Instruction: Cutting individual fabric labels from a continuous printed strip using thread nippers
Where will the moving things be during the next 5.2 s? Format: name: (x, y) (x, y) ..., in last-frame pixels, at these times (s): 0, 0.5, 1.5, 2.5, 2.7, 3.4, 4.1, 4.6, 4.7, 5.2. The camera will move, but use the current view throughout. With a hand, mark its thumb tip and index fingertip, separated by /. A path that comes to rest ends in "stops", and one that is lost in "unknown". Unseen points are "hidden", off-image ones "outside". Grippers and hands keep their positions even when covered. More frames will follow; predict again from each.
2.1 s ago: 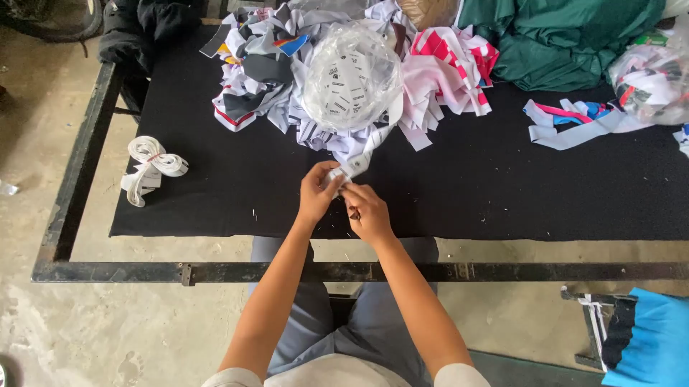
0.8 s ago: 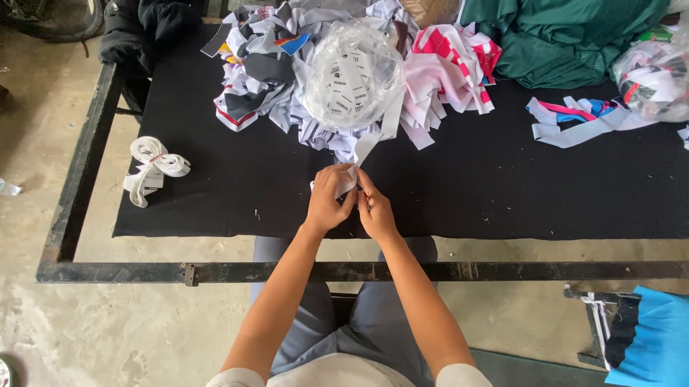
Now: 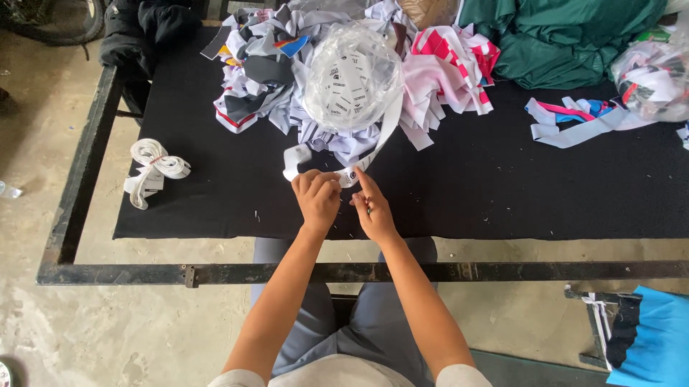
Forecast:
white printed label strip: (351, 174) (353, 179) (358, 169) (367, 171) (386, 160) (387, 170) (371, 153) stops
red and green thread nippers: (365, 205) (378, 200) (379, 201) (407, 199) (447, 184) (412, 151) (385, 181) (365, 203) (365, 202) (372, 203)
left hand: (334, 175)/(338, 189) (365, 193)/(358, 171) (340, 179)/(341, 176) (324, 178)/(331, 158) (314, 166)/(313, 153) (349, 184)/(343, 169) (350, 174)/(350, 193) (340, 171)/(340, 167) (339, 170)/(342, 160) (353, 191)/(350, 166)
right hand: (356, 194)/(357, 168) (365, 190)/(366, 168) (371, 187)/(372, 164) (393, 183)/(396, 160) (429, 171)/(434, 150) (405, 145)/(422, 116) (371, 187)/(365, 171) (356, 191)/(351, 168) stops

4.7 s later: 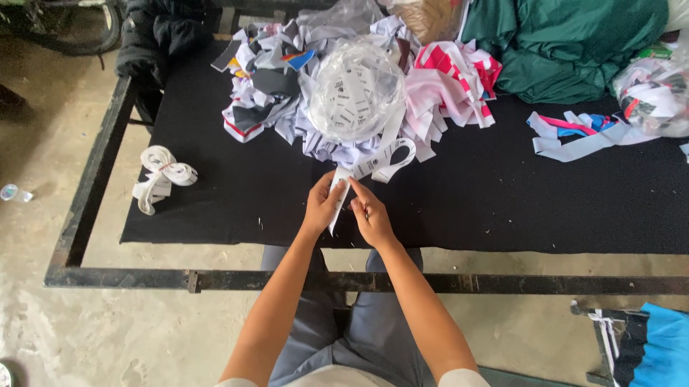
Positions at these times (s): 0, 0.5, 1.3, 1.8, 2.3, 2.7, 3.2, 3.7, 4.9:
white printed label strip: (371, 164) (374, 164) (376, 165) (376, 166) (376, 167) (377, 166) (414, 174) (407, 187) (419, 190)
red and green thread nippers: (365, 211) (372, 212) (378, 202) (379, 200) (379, 200) (380, 200) (443, 202) (383, 206) (395, 200)
left hand: (340, 179)/(343, 169) (353, 200)/(352, 175) (357, 200)/(354, 182) (359, 200)/(356, 191) (355, 198)/(353, 192) (356, 198)/(354, 195) (341, 194)/(342, 195) (335, 177)/(337, 171) (344, 186)/(355, 181)
right hand: (356, 201)/(350, 178) (356, 197)/(352, 176) (362, 196)/(360, 175) (364, 193)/(364, 172) (364, 194)/(364, 170) (365, 194)/(365, 170) (433, 180)/(461, 169) (373, 192)/(367, 183) (382, 188)/(378, 169)

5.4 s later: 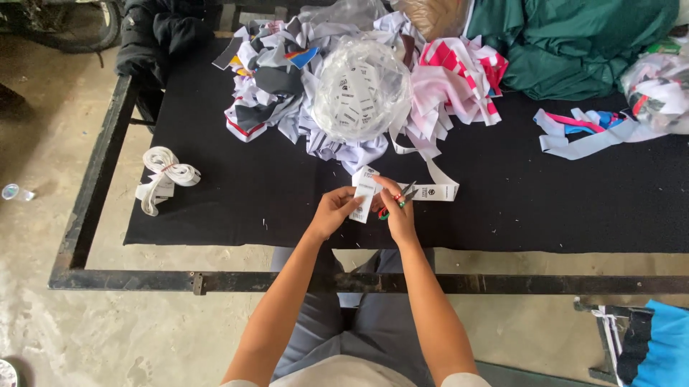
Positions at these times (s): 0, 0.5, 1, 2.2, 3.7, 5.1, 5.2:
red and green thread nippers: (398, 201) (393, 203) (397, 201) (377, 199) (395, 186) (384, 199) (384, 198)
left hand: (363, 199)/(368, 192) (365, 201)/(363, 188) (363, 207)/(367, 195) (366, 188)/(369, 176) (364, 192)/(363, 179) (365, 204)/(368, 186) (364, 204)/(368, 187)
right hand: (386, 189)/(377, 174) (377, 192)/(367, 181) (387, 189)/(382, 176) (366, 195)/(368, 192) (390, 186)/(399, 174) (378, 191)/(381, 204) (377, 192)/(382, 204)

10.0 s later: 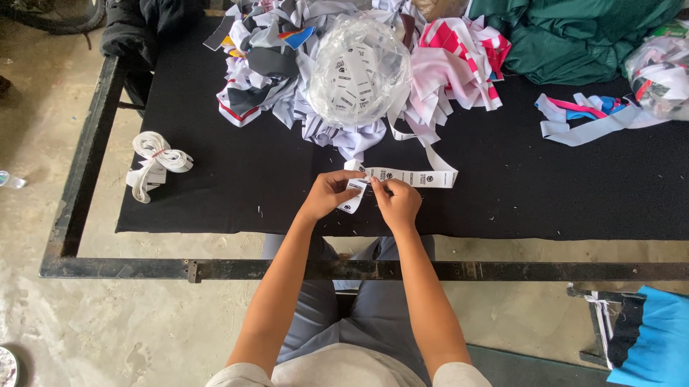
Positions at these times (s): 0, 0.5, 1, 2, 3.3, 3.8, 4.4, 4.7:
white printed label strip: (415, 177) (415, 178) (415, 178) (416, 179) (424, 179) (420, 178) (395, 176) (385, 175)
red and green thread nippers: (383, 188) (383, 190) (382, 189) (384, 183) (394, 180) (387, 181) (373, 71) (349, 68)
single cut white label: hidden hidden hidden (352, 196) (364, 176) (363, 175) (354, 85) (341, 90)
left hand: (357, 194)/(363, 177) (360, 194)/(366, 176) (361, 195)/(367, 177) (358, 188)/(354, 162) (360, 184)/(362, 180) (348, 174)/(346, 170) stops
right hand: (372, 179)/(380, 195) (370, 180)/(378, 194) (369, 179)/(376, 195) (385, 173)/(379, 187) (377, 179)/(381, 179) (371, 179)/(374, 182) (366, 80)/(372, 80) (354, 80)/(358, 73)

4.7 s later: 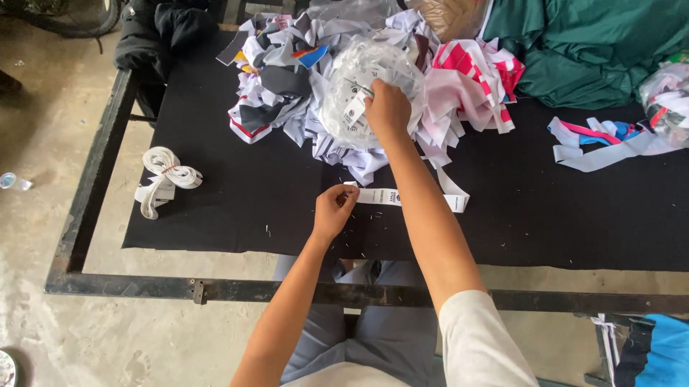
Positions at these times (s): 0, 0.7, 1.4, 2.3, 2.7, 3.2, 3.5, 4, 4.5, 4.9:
white printed label strip: (396, 198) (422, 203) (427, 205) (418, 202) (401, 194) (415, 206) (415, 206) (415, 205) (398, 191) (384, 184)
red and green thread nippers: (363, 89) (371, 236) (391, 233) (404, 225) (416, 225) (387, 234) (390, 234) (406, 230) (442, 226) (470, 217)
left hand: (356, 194)/(357, 192) (355, 196)/(357, 184) (366, 209)/(367, 187) (349, 206)/(358, 188) (346, 201)/(352, 185) (359, 202)/(360, 184) (363, 207)/(365, 187) (360, 218)/(370, 196) (291, 191)/(281, 176) (272, 186)/(264, 182)
right hand: (367, 101)/(371, 94) (357, 221)/(356, 193) (378, 217)/(382, 188) (390, 208)/(397, 183) (404, 209)/(408, 187) (373, 222)/(381, 190) (373, 220)/(381, 190) (396, 213)/(400, 185) (440, 207)/(452, 189) (463, 197)/(471, 190)

